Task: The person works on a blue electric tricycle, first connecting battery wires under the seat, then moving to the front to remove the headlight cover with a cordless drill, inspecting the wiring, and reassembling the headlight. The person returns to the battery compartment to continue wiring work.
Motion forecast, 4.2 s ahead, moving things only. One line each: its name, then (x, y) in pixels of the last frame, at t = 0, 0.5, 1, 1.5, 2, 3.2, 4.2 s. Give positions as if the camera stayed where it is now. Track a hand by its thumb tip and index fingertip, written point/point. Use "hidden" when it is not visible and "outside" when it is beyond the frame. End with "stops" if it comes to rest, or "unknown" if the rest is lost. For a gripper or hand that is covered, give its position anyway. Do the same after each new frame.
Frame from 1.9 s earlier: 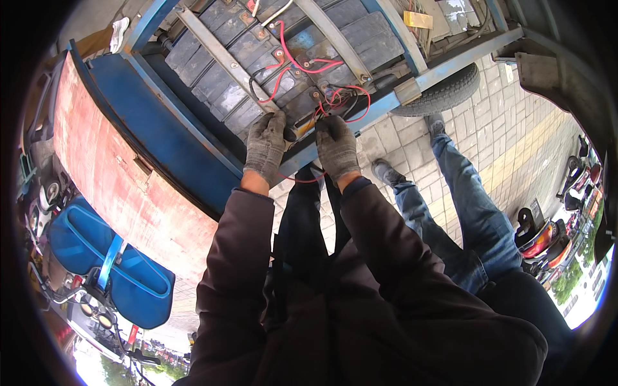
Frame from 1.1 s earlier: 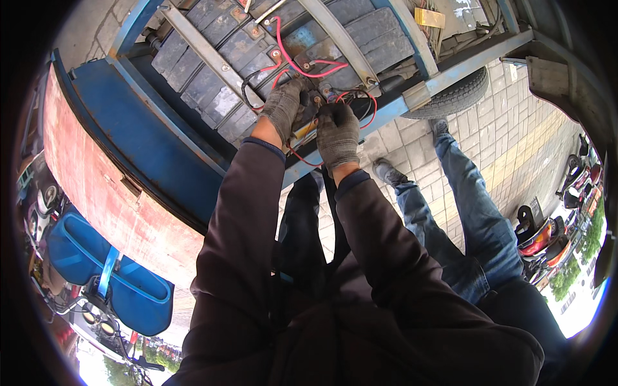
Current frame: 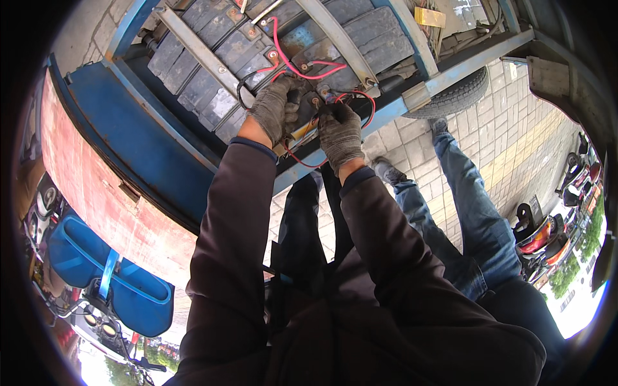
short red wire: (305, 164) (305, 164) (305, 164) (305, 164) (311, 230) (248, 219) (252, 199)
black battery wire: (348, 98) (347, 97) (342, 99) (355, 119) (355, 115) (347, 141) hidden
left hand: (292, 77)/(290, 92) (285, 72)/(288, 82) (287, 72)/(290, 83) (273, 126)/(283, 133) (295, 187)/(295, 187) (188, 232)/(193, 227) (203, 212)/(206, 205)
right hand: (320, 108)/(320, 110) (319, 105)/(320, 109) (324, 112)/(322, 115) (327, 147)/(327, 142) (311, 205)/(308, 195) (344, 153)/(334, 150) (251, 241)/(240, 213)

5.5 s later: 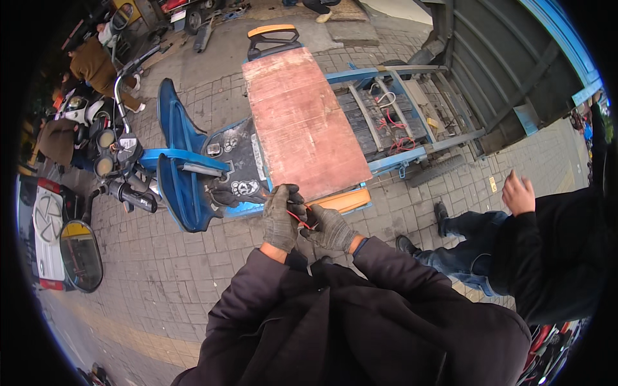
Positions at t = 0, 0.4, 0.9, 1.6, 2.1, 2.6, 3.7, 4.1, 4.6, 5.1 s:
short red wire: (300, 220) (367, 156) (381, 112) hidden hidden hidden hidden hidden hidden hidden
left hand: (281, 188)/(293, 191) (237, 220)/(240, 219) (219, 223)/(221, 223) (155, 223)/(166, 208) (121, 220)/(136, 209) (106, 218)/(120, 225) stops
right hand: (305, 233)/(307, 216) (350, 161)/(365, 150) (373, 122)/(384, 121) (186, 151)/(188, 144) (145, 155)/(150, 151) (117, 144)/(124, 138) (122, 146)/(128, 144) (120, 145)/(126, 142) stops

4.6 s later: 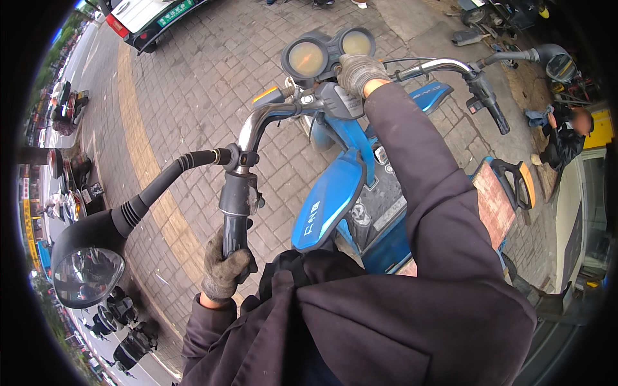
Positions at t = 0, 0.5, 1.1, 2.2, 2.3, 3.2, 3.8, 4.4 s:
tricycle handlebar with gauges and headlight: (335, 92) (334, 91) (336, 91) (369, 95) (375, 99) (345, 97) (372, 84) (366, 91)
left hand: (247, 255)/(246, 223) (247, 257)/(246, 225) (248, 257)/(250, 221) (190, 193)/(201, 185) (190, 179)/(202, 174) (236, 166)/(241, 167) (271, 161)/(275, 161) (270, 165)/(274, 166)
right hand: (340, 70)/(346, 70) (340, 71)/(349, 71) (338, 67)/(346, 81) (342, 169)/(335, 158) (378, 180)/(361, 168) (310, 319)/(302, 327) (302, 324)/(336, 355) (286, 311)/(316, 351)

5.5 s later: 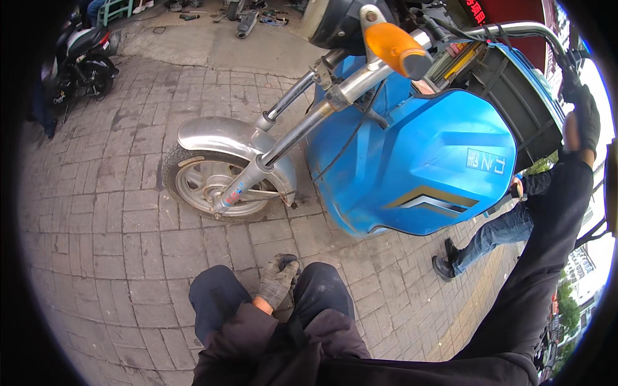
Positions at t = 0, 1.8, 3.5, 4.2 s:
tricycle handlebar with gauges and headlight: (415, 21) hidden (414, 83) (437, 39)
left hand: (295, 262)/(296, 259) (252, 190)/(242, 178) (341, 203)/(328, 178) (112, 152)/(115, 143)

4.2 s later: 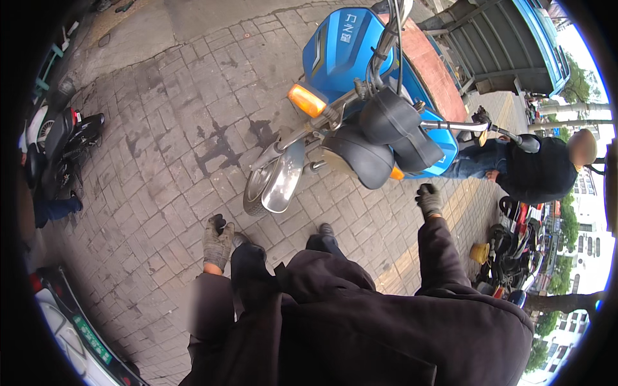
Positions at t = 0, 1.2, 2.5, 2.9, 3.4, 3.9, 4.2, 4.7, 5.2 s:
tricycle handlebar with gauges and headlight: (398, 114) (398, 114) (381, 94) (379, 91) (377, 79) (375, 71) (376, 72) (391, 96) (394, 109)
left hand: (229, 223)/(219, 214) (200, 101)/(206, 99) (324, 95)/(330, 102) (365, 114)/(370, 127) (371, 137)/(369, 148) (370, 149)/(368, 157) (367, 147)/(365, 153) (369, 124)/(370, 131) (375, 98)/(384, 109)
right hand: (420, 185)/(420, 186) (239, 168)/(244, 171) outside/(431, 7) outside/(427, 8) outside/(423, 3) outside/(416, 2) outside (455, 2)/(442, 23) (296, 161)/(297, 166)

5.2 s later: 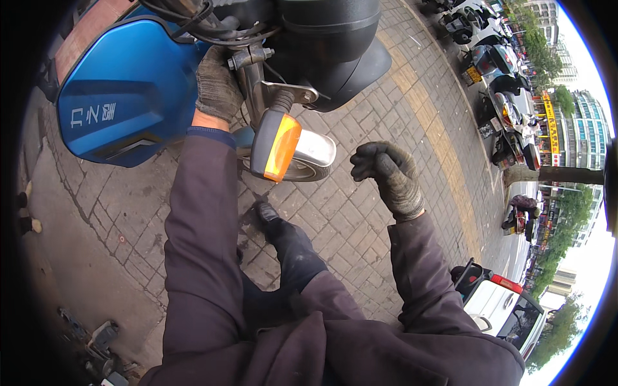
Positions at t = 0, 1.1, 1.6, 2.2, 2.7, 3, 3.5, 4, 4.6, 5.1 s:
teal cordless drill: hidden hidden hidden outside outside outside outside outside (167, 383) outside
left hand: (222, 37)/(237, 24) (176, 106)/(202, 106) (137, 283)/(151, 277) (166, 353)/(169, 344) (150, 376)/(152, 371) (146, 384)/(146, 379) outside outside outside outside
right hand: (381, 156)/(360, 149) (306, 197)/(301, 190) (321, 142)/(315, 144) (195, 203)/(201, 203) (140, 243)/(147, 239) (97, 249)/(99, 243) (81, 335)/(80, 330) (137, 380)/(135, 376) (170, 383)/(165, 384) outside

